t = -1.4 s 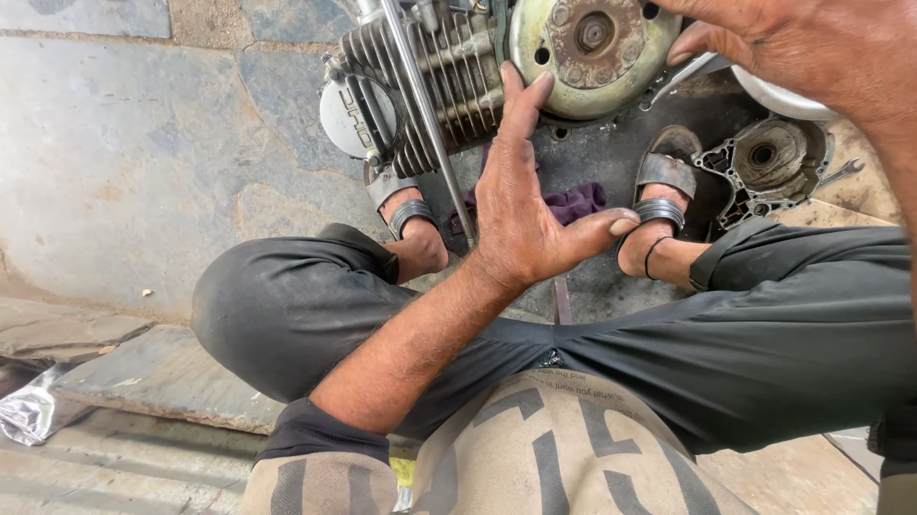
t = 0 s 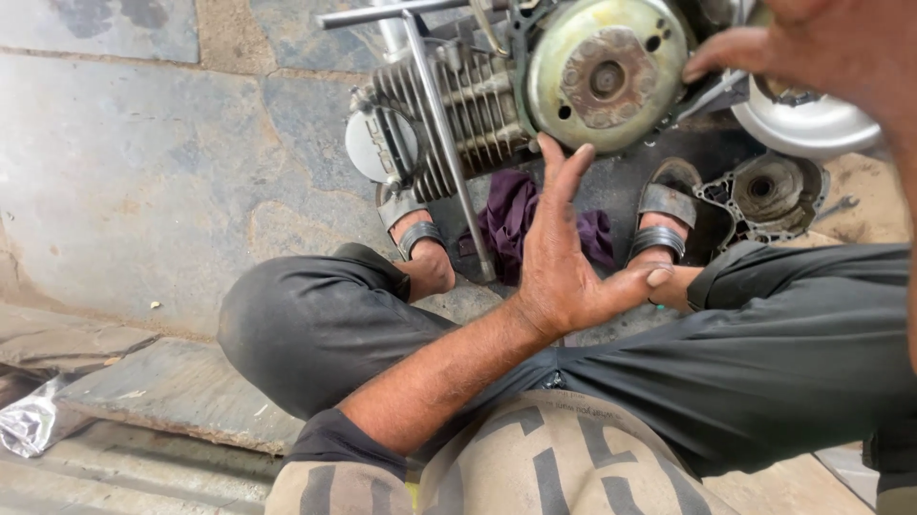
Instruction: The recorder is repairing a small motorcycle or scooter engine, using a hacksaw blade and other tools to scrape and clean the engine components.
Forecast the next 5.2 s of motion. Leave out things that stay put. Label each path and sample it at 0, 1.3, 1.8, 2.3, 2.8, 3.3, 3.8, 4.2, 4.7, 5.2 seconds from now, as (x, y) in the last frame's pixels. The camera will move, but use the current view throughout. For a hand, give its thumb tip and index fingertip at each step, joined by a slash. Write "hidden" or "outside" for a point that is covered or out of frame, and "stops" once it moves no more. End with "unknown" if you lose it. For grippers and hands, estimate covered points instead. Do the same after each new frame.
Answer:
steel T-handle socket wrench: (446, 136) (446, 136) (446, 136) (446, 136) (446, 136) (441, 175) (443, 153) (454, 146) (752, 30) (756, 17)
round brass-coloured engine flywheel: (606, 77) (591, 98) (596, 117) (596, 107) (597, 106) (591, 109) (591, 109) (591, 109) (587, 103) (605, 99)
left hand: (659, 274)/(572, 158) (503, 135)/(510, 108) (504, 122)/(519, 90) (559, 87)/(544, 61) (626, 137)/(578, 60) (439, 74)/(399, 91) (405, 56)/(409, 86) (369, 74)/(397, 80) (674, 184)/(561, 48) (644, 170)/(601, 81)

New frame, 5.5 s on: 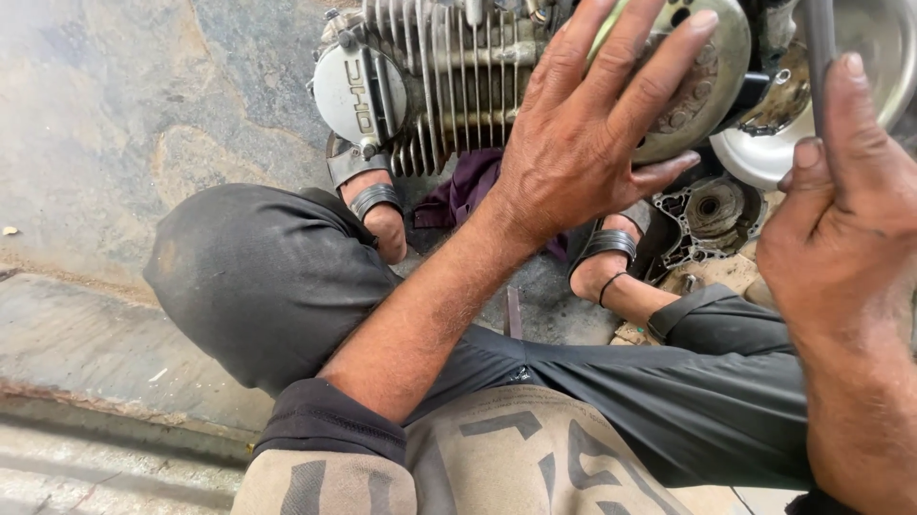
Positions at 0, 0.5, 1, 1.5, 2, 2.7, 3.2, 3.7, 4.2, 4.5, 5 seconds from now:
steel T-handle socket wrench: (821, 43) (890, 43) (882, 34) (842, 17) outside (888, 17) (910, 25) (852, 8) outside (909, 13) (907, 49)
left hand: (672, 166)/(691, 45) (666, 164)/(688, 36) (676, 163)/(684, 36) (680, 164)/(687, 35) (679, 163)/(687, 33) (679, 176)/(685, 4) (677, 169)/(674, 6) (675, 172)/(675, 5) (677, 170)/(676, 11) (675, 173)/(682, 5) (674, 173)/(677, 12)
right hand: (825, 137)/(851, 77) (848, 169)/(882, 101) (846, 156)/(885, 82) (816, 148)/(853, 85) (833, 164)/(882, 92) (818, 147)/(867, 71) (838, 145)/(889, 60) (819, 123)/(858, 60) (860, 151)/(902, 81) (839, 127)/(881, 46) (866, 146)/(880, 94)

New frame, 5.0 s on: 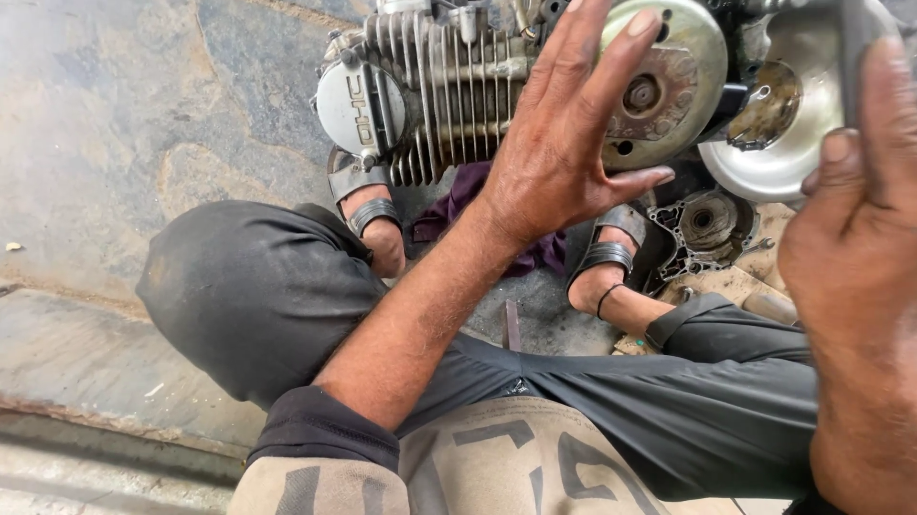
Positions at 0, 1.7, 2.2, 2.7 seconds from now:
round brass-coloured engine flywheel: (645, 89) hidden (681, 99) (672, 1)

